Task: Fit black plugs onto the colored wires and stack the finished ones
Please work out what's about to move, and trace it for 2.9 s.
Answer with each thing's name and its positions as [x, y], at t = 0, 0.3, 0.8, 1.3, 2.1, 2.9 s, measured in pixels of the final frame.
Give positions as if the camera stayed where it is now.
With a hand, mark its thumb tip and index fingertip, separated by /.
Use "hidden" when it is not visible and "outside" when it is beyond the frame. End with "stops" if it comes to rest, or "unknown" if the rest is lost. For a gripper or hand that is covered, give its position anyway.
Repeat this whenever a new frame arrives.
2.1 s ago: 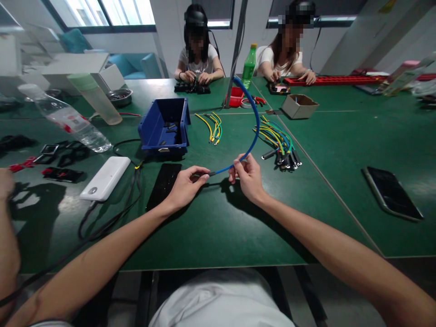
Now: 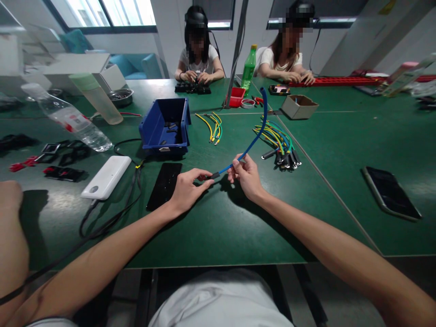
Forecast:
blue wire: [260, 134] [259, 133] [257, 132] [252, 131] [241, 131] [243, 131]
black plug sleeve: [215, 175] [215, 176] [216, 175] [218, 176] [220, 178] [232, 173]
left hand: [213, 182]/[212, 177] [213, 182]/[213, 177] [214, 183]/[213, 178] [214, 183]/[214, 179] [215, 185]/[216, 181] [221, 189]/[221, 177]
right hand: [234, 159]/[237, 162] [233, 160]/[236, 162] [232, 160]/[235, 162] [231, 160]/[232, 162] [223, 166]/[231, 163] [236, 154]/[239, 151]

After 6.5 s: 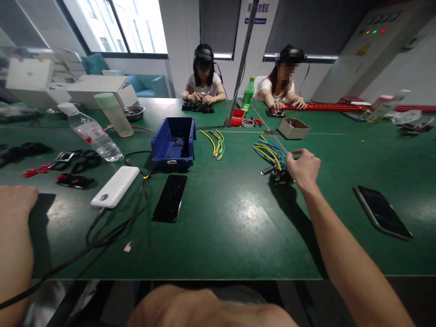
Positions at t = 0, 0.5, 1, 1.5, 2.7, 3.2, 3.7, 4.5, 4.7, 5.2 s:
yellow-green wire: hidden hidden hidden hidden hidden hidden [222, 138] [230, 135] [233, 133] [240, 135]
black plug sleeve: hidden hidden hidden hidden hidden hidden hidden [180, 143] [188, 159] [214, 191]
right hand: [290, 155]/[294, 154] [291, 154]/[294, 154] [289, 153]/[292, 153] [249, 168]/[249, 169] [236, 169]/[236, 169] [221, 145]/[225, 148] [220, 145]/[223, 149] [229, 139]/[227, 145] stops

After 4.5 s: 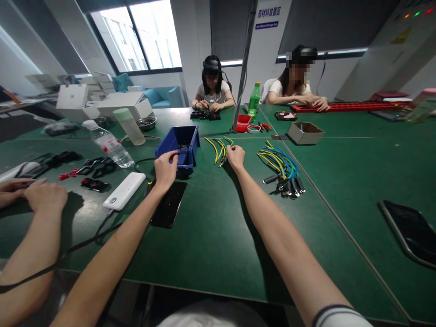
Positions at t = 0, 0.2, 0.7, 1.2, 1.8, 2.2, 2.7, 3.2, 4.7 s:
yellow-green wire: [231, 143] [234, 141] [240, 142] [233, 160] [258, 176] [263, 195] [262, 195] [265, 194] [262, 186]
black plug sleeve: [179, 152] [185, 167] [208, 200] [209, 203] [207, 203] [209, 202] [207, 201] [208, 204] [208, 206]
left hand: [176, 155]/[178, 152] [183, 170]/[186, 167] [208, 201]/[210, 200] [210, 208]/[212, 210] [208, 203]/[211, 205] [211, 204]/[213, 203] [211, 203]/[211, 202] [211, 205]/[212, 203] [209, 208]/[211, 206]
right hand: [229, 146]/[228, 152] [231, 145]/[229, 150] [229, 148]/[229, 153] [219, 177]/[226, 177] [224, 199]/[231, 197] [226, 199]/[234, 201] [226, 199]/[236, 199] [224, 203]/[236, 205] [222, 206]/[231, 204]

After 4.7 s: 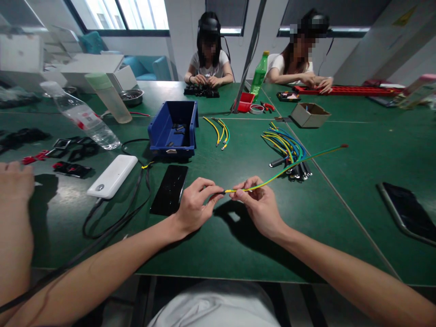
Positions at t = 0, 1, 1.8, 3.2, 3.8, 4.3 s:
yellow-green wire: [286, 169] [301, 173] [284, 168] [275, 169] stops
black plug sleeve: [219, 193] [221, 193] [224, 191] [227, 189] stops

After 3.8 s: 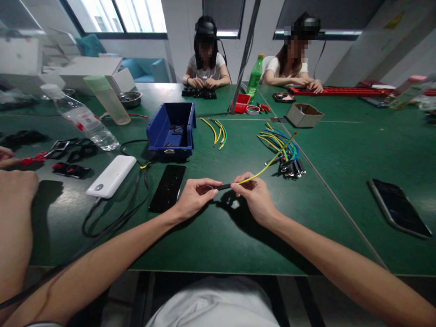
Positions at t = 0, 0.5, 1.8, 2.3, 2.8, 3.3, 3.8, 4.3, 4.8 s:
yellow-green wire: [268, 165] [266, 166] [264, 158] [263, 143] [279, 132] [294, 121] [322, 116] [328, 118] [309, 131]
black plug sleeve: [223, 187] [223, 188] [227, 189] [235, 184] [251, 170] [266, 162] [285, 153] [295, 153] [290, 161]
left hand: [221, 192]/[223, 186] [221, 193]/[222, 186] [225, 196]/[226, 189] [223, 193]/[233, 188] [192, 150]/[196, 146] [179, 140]/[177, 137] [175, 149]/[177, 146] [176, 147]/[179, 144] unknown
right hand: [231, 185]/[238, 185] [230, 187]/[236, 186] [233, 183]/[238, 175] [238, 176]/[240, 158] [255, 163]/[256, 147] [270, 153]/[271, 137] [289, 143]/[298, 128] [297, 144]/[304, 134] [291, 152]/[298, 144]

